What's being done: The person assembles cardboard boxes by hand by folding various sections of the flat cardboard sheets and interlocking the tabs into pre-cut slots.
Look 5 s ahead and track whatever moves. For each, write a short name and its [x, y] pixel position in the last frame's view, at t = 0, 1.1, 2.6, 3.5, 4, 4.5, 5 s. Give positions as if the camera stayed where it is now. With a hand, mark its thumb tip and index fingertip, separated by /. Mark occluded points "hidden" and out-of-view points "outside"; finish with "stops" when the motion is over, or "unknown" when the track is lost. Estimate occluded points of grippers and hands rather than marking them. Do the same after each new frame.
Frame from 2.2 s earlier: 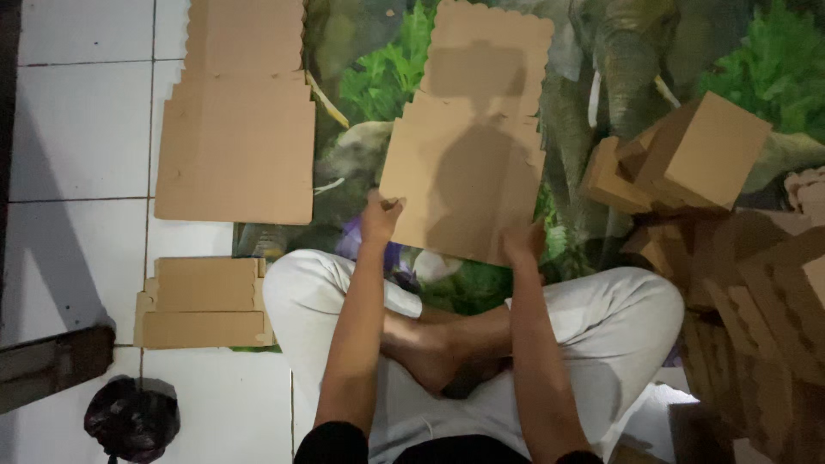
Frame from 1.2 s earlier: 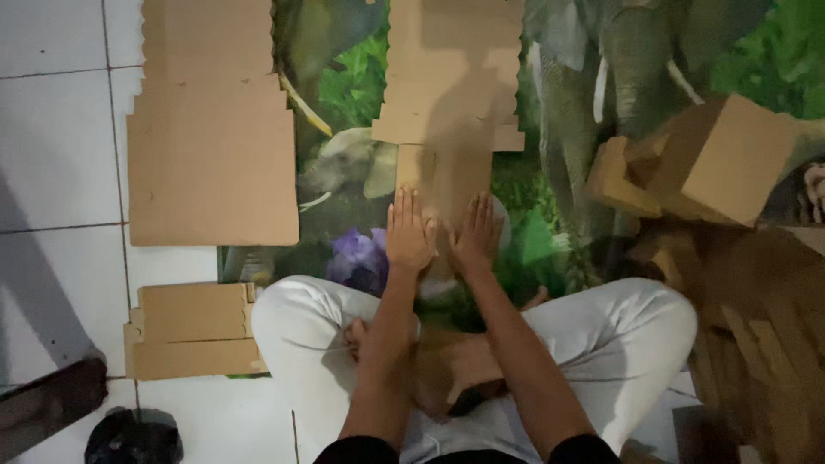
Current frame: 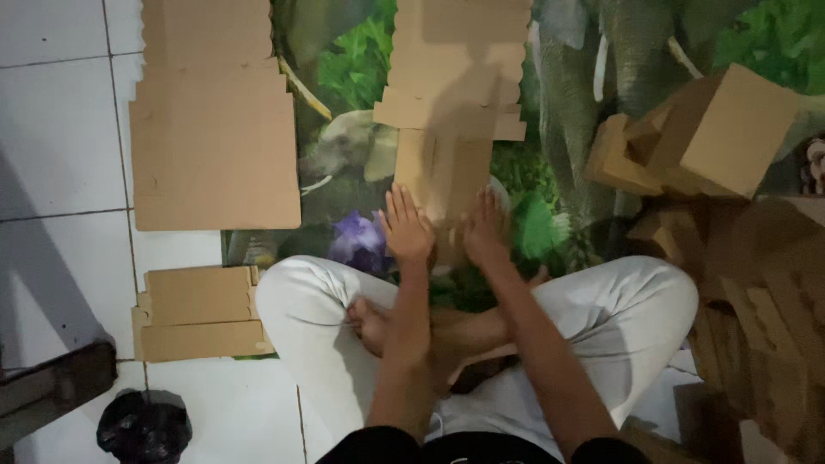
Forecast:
left hand: [420, 212]/[403, 187] [407, 214]/[392, 184] [392, 207]/[368, 192] [388, 203]/[362, 190] [386, 204]/[366, 192] [425, 225]/[408, 222] [403, 209]/[362, 195]
right hand: [467, 215]/[481, 192] [447, 228]/[475, 197] [411, 250]/[450, 210] [388, 256]/[429, 209] [443, 265]/[470, 226] [487, 209]/[505, 187] [429, 247]/[424, 242]

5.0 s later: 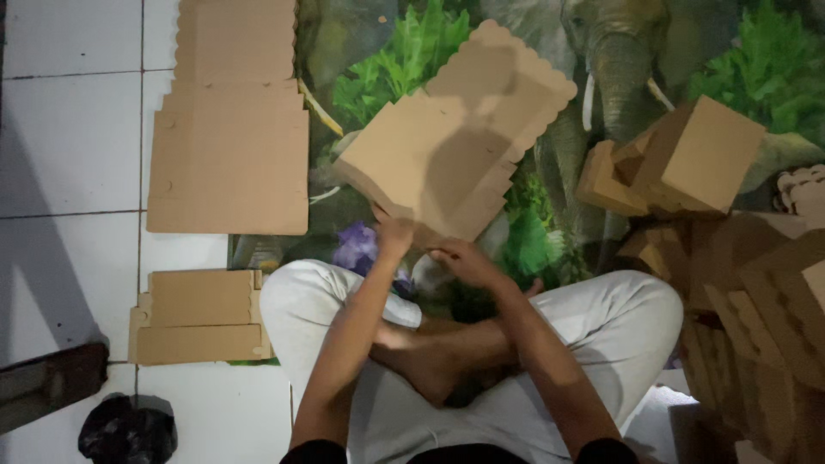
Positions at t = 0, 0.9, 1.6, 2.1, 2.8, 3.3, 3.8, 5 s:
flat brown cardboard box blank with scalloped edges: [451, 139] [426, 159] [398, 136] [424, 128] [426, 132] stops
left hand: [408, 218]/[370, 203] [457, 248]/[437, 241] [446, 215]/[432, 208] [388, 219]/[378, 204] [400, 258]/[383, 217] [403, 256]/[385, 216] [402, 251]/[387, 216] [407, 258]/[391, 213]
right hand: [432, 253]/[426, 249] [545, 188]/[572, 183] [489, 225]/[503, 220] [481, 237]/[504, 212] [483, 246]/[473, 222] [477, 250]/[484, 215] [475, 241]/[477, 210] [472, 246]/[482, 211]

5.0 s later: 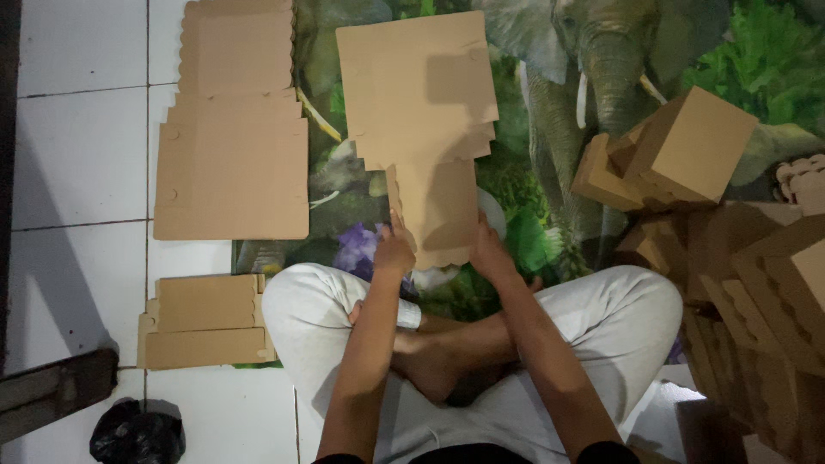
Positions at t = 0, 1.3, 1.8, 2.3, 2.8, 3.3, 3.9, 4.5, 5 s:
flat brown cardboard box blank with scalloped edges: [424, 134] [426, 136] [429, 133] [429, 132] [432, 133] [430, 133] [430, 132] [430, 131] [440, 156]
left hand: [407, 257]/[390, 213] [422, 246]/[392, 213] [417, 227]/[402, 217] [426, 208]/[407, 179] [426, 204]/[408, 176] [431, 213]/[408, 181] [431, 212]/[407, 183] [427, 207]/[401, 183] [403, 216]/[395, 220]
right hand: [470, 243]/[479, 208] [459, 248]/[478, 214] [461, 224]/[468, 203] [445, 216]/[463, 182] [444, 201]/[463, 168] [444, 213]/[465, 180] [444, 215]/[464, 183] [443, 204]/[465, 177] [479, 220]/[491, 239]

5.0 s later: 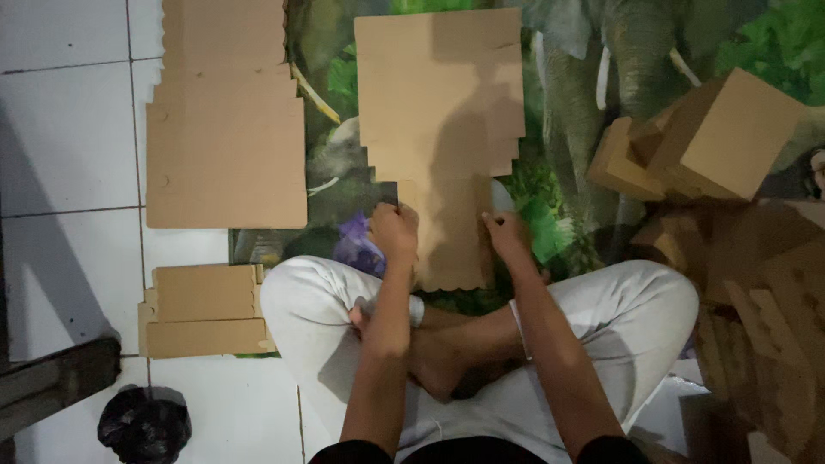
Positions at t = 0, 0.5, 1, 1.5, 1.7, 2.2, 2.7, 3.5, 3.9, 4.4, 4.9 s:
flat brown cardboard box blank with scalloped edges: [442, 142] [445, 140] [445, 139] [448, 132] [448, 128] [449, 127] [450, 128] [444, 125] [443, 125] [444, 125] [434, 130]
left hand: [403, 206]/[394, 210] [414, 185]/[401, 158] [428, 185]/[406, 159] [404, 221]/[389, 193] [396, 206]/[390, 178] [425, 279]/[421, 228] [419, 241]/[393, 224] [429, 241]/[399, 226] [425, 238]/[399, 219] [417, 237]/[404, 223] [448, 234]/[450, 246]
right hand: [482, 212]/[495, 231] [468, 188]/[487, 163] [456, 186]/[481, 156] [502, 222]/[511, 201] [495, 204]/[508, 196] [485, 256]/[481, 225] [487, 264]/[494, 234] [511, 226]/[514, 229] [451, 269]/[454, 243] [495, 265]/[504, 244] [478, 234]/[500, 246]

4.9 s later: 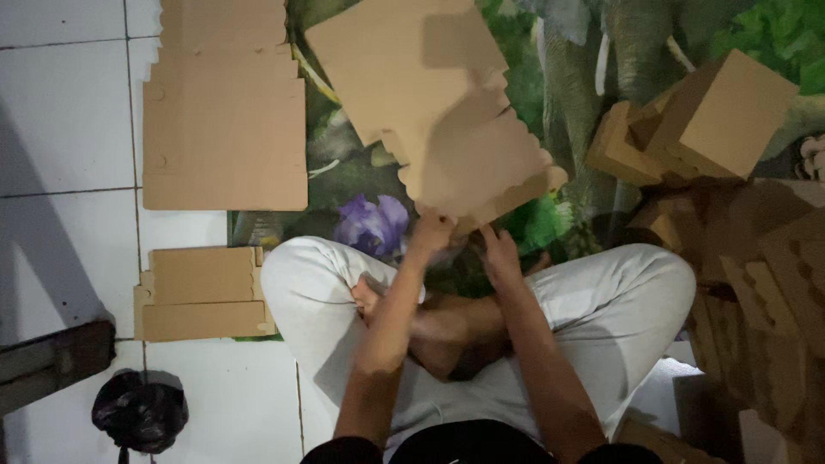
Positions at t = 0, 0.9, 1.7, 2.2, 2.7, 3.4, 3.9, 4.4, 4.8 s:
flat brown cardboard box blank with scalloped edges: [436, 110] [452, 157] [460, 168] [424, 160] [423, 170] [426, 164] [424, 171] [427, 168] [441, 169]
left hand: [449, 214]/[450, 226] [464, 221]/[457, 237] [495, 178]/[490, 148] [469, 163]/[460, 156] [417, 162]/[412, 170] [430, 149]/[419, 127] [447, 196]/[405, 180] [362, 210]/[328, 185] [418, 212]/[407, 179]
right hand: [479, 212]/[500, 227] [567, 192]/[562, 201] [583, 182]/[596, 162] [473, 179]/[470, 153] [443, 202]/[462, 179] [459, 153]/[491, 130] [451, 205]/[487, 181] [440, 220]/[480, 183] [443, 222]/[481, 184]

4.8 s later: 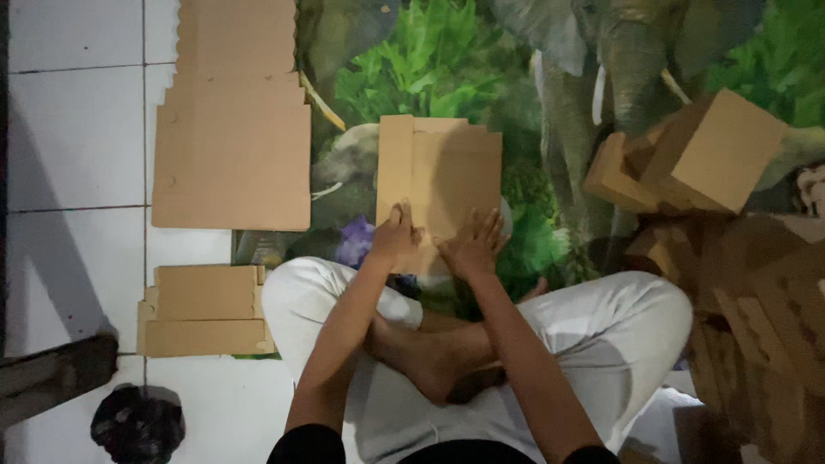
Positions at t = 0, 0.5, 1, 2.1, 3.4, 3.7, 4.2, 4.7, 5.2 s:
flat brown cardboard box blank with scalloped edges: [438, 193] [441, 192] [438, 193] [442, 190] [450, 197] [478, 193] [428, 159] [442, 201] [448, 184]
left hand: [415, 235]/[405, 202] [401, 164]/[383, 145] [404, 228]/[379, 199] [411, 183]/[394, 158] [430, 204]/[432, 207] [408, 216]/[378, 203] [409, 221]/[390, 215] [455, 271]/[420, 259] [449, 198]/[448, 173]
right hand: [439, 245]/[476, 209] [433, 240]/[477, 208] [411, 241]/[422, 211] [458, 168]/[490, 144] [504, 248]/[513, 229] [559, 244]/[553, 228] [517, 198]/[556, 179] [511, 265]/[504, 256] [503, 160]/[516, 145]

